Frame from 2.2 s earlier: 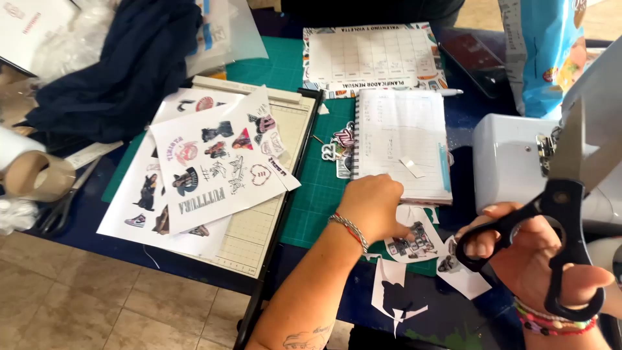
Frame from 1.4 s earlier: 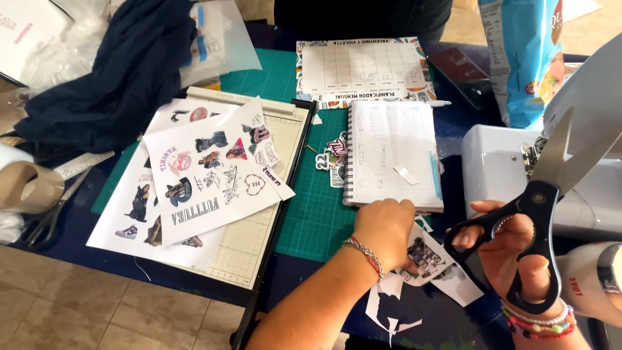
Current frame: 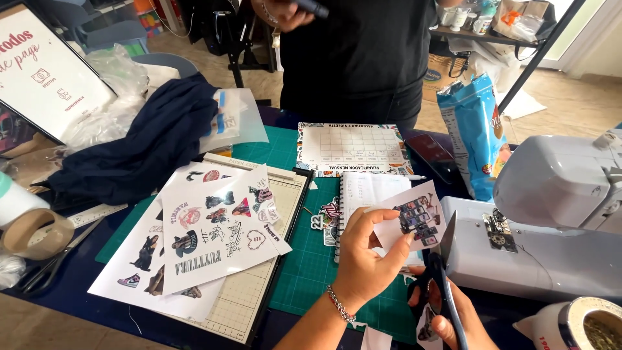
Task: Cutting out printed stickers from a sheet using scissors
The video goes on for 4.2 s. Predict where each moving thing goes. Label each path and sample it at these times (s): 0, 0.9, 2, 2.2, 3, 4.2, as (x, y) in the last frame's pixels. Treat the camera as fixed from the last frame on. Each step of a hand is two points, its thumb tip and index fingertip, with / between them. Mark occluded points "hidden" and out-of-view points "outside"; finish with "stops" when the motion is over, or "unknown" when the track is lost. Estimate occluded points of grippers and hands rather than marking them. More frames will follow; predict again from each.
black-handled scissors: (436, 267) (449, 267) (432, 266) (434, 266) (453, 263) (433, 267)
paper piece with stacked-TVs sticker: (415, 218) (425, 222) (415, 211) (416, 210) (428, 218) (406, 210)
left hand: (408, 237)/(397, 215) (426, 250)/(405, 231) (396, 225)/(389, 205) (398, 226)/(390, 206) (417, 241)/(414, 232) (384, 218)/(382, 202)
right hand: (437, 318)/(413, 269) (445, 311)/(418, 268) (433, 313)/(412, 280) (433, 310)/(413, 281) (449, 306)/(424, 273) (429, 311)/(414, 282)

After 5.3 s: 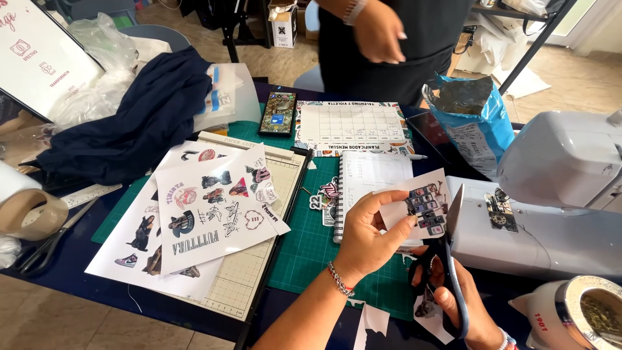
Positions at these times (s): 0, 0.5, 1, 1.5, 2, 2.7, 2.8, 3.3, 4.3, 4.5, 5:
black-handled scissors: (442, 249) (464, 243) (466, 241) (447, 240) (439, 238) (438, 237) (446, 239) (440, 238) (450, 241) stops
paper piece with stacked-TVs sticker: (422, 207) (446, 217) (450, 214) (423, 203) (414, 199) (414, 202) (423, 209) (418, 205) (426, 211) (431, 212) (432, 211)
left hand: (414, 219)/(408, 197) (428, 237)/(428, 223) (434, 241)/(433, 221) (403, 208)/(399, 197) (392, 201)/(390, 192) (404, 211)/(392, 183) (411, 219)/(402, 191) (399, 209)/(394, 188) (407, 217)/(407, 203) stops
right hand: (440, 288)/(415, 251) (454, 281)/(429, 250) (455, 278)/(447, 278) (439, 279)/(420, 252) (432, 278)/(417, 257) (430, 279)/(414, 253) (436, 278)/(419, 244) (433, 279)/(417, 250) (443, 279)/(423, 253) (444, 278)/(426, 252) (441, 274)/(426, 253)

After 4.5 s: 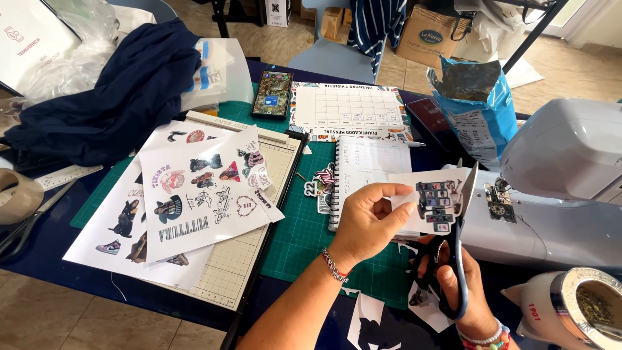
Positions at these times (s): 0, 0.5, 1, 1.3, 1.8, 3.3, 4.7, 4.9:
black-handled scissors: (454, 230) (454, 228) (440, 227) (435, 227) (422, 232) (421, 233) (432, 234) (432, 234)
paper piece with stacked-TVs sticker: (434, 201) (435, 200) (414, 189) (407, 179) (389, 172) (398, 179) (414, 196) (413, 196)
left hand: (412, 207)/(413, 195) (413, 207)/(413, 194) (407, 202)/(393, 171) (394, 190)/(389, 175) (373, 177)/(367, 165) (390, 190)/(380, 163) (406, 205)/(400, 176) (406, 205)/(399, 176)
right hand: (443, 268)/(424, 241) (440, 264)/(424, 242) (429, 268)/(415, 246) (427, 268)/(411, 247) (418, 274)/(403, 253) (419, 274)/(401, 248) (430, 276)/(409, 240) (429, 274)/(410, 244)

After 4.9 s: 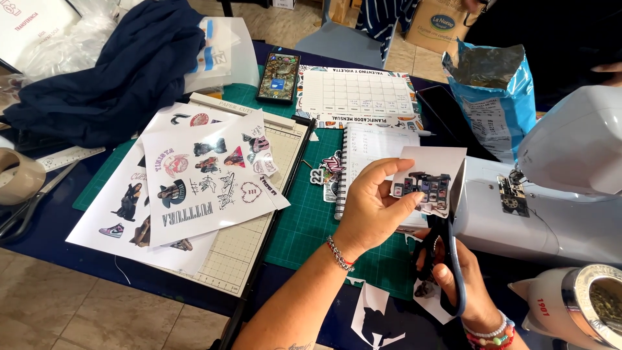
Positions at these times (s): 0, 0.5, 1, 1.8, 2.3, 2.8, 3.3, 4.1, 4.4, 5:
left hand: (418, 195)/(412, 165) (421, 197)/(415, 168) (419, 192)/(416, 170) (419, 194)/(414, 175) (411, 190)/(409, 176) (421, 198)/(411, 170) (421, 193)/(416, 175) (429, 202)/(425, 184) (421, 197)/(419, 176) (407, 185)/(407, 171)

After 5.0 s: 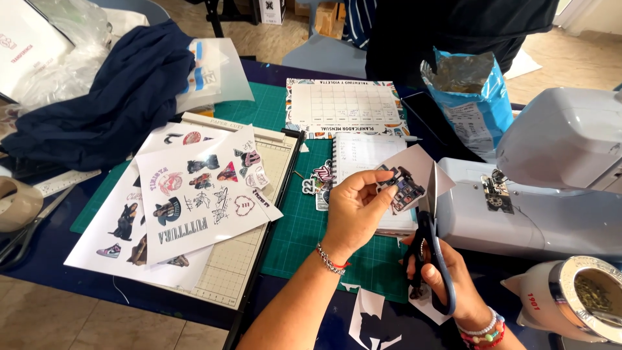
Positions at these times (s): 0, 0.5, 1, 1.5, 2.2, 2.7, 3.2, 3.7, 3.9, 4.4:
paper piece with stacked-TVs sticker: (404, 186) (401, 178) (398, 176) (394, 173) (400, 181) (409, 181) (416, 187) (418, 188) stops
left hand: (394, 190)/(393, 177) (395, 192)/(387, 170) (387, 185)/(379, 167) (384, 183)/(381, 165) (393, 193)/(391, 171) (394, 191)/(394, 175) (400, 197)/(401, 181) (404, 200)/(405, 185) (407, 201)/(405, 187) (410, 203)/(407, 188)
right hand: (425, 266)/(403, 243) (421, 267)/(402, 244) (418, 271)/(400, 248) (417, 273)/(399, 252) (418, 276)/(399, 248) (427, 275)/(403, 245) (432, 278)/(401, 239) (435, 275)/(404, 238) stops

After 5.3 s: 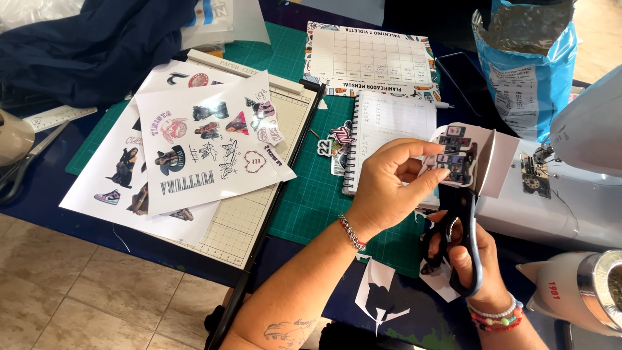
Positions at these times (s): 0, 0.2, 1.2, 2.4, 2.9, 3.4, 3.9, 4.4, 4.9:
paper piece with stacked-TVs sticker: (457, 158) (460, 165) (451, 157) (449, 159) (440, 152) (440, 155) (439, 158) (446, 162) (459, 172)
left hand: (443, 172)/(440, 152) (446, 179)/(445, 161) (433, 167)/(440, 148) (436, 170)/(438, 151) (427, 160)/(428, 141) (429, 158)/(431, 142) (427, 160)/(431, 144) (436, 172)/(436, 138) (442, 172)/(445, 156)

